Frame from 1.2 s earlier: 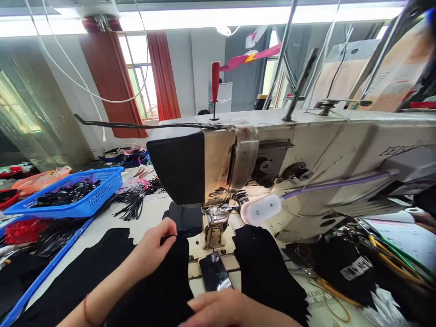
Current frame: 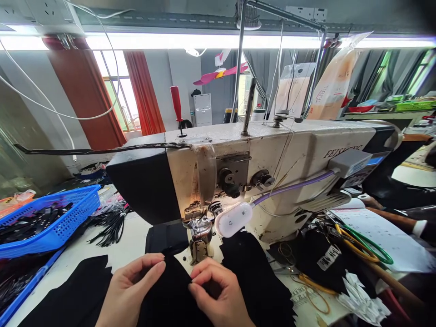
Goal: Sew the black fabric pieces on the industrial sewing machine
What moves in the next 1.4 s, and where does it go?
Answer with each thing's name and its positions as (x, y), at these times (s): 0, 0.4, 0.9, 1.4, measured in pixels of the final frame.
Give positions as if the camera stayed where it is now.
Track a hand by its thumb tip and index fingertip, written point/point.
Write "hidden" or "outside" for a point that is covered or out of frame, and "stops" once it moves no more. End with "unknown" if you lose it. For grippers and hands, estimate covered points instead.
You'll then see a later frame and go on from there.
layered black fabric pieces: (170, 292) (174, 293) (188, 278) (192, 262)
left hand: (166, 262)/(163, 261) (169, 261)/(166, 264) (190, 243)/(184, 250) (193, 225)/(195, 225)
right hand: (192, 286)/(194, 294) (195, 283)/(199, 294) (203, 273)/(208, 272) (200, 251)/(207, 255)

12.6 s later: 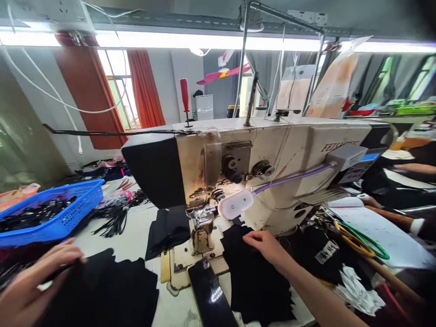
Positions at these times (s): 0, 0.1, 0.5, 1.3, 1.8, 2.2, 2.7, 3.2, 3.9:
black fabric piece: hidden (101, 299) (142, 289) (157, 276) (175, 279) (179, 278) (181, 281) (186, 262) (192, 243)
black fabric piece: (255, 275) (255, 274) (238, 280) (199, 276) (188, 279) (188, 278) (188, 281) (191, 262) (196, 244)
right hand: (243, 236)/(244, 244) (247, 235)/(246, 242) (229, 245)/(225, 248) (204, 267)/(205, 274) (192, 260)/(194, 267) (204, 273)/(197, 277) (202, 280)/(204, 283) (204, 267)/(209, 261) (203, 240)/(208, 243)

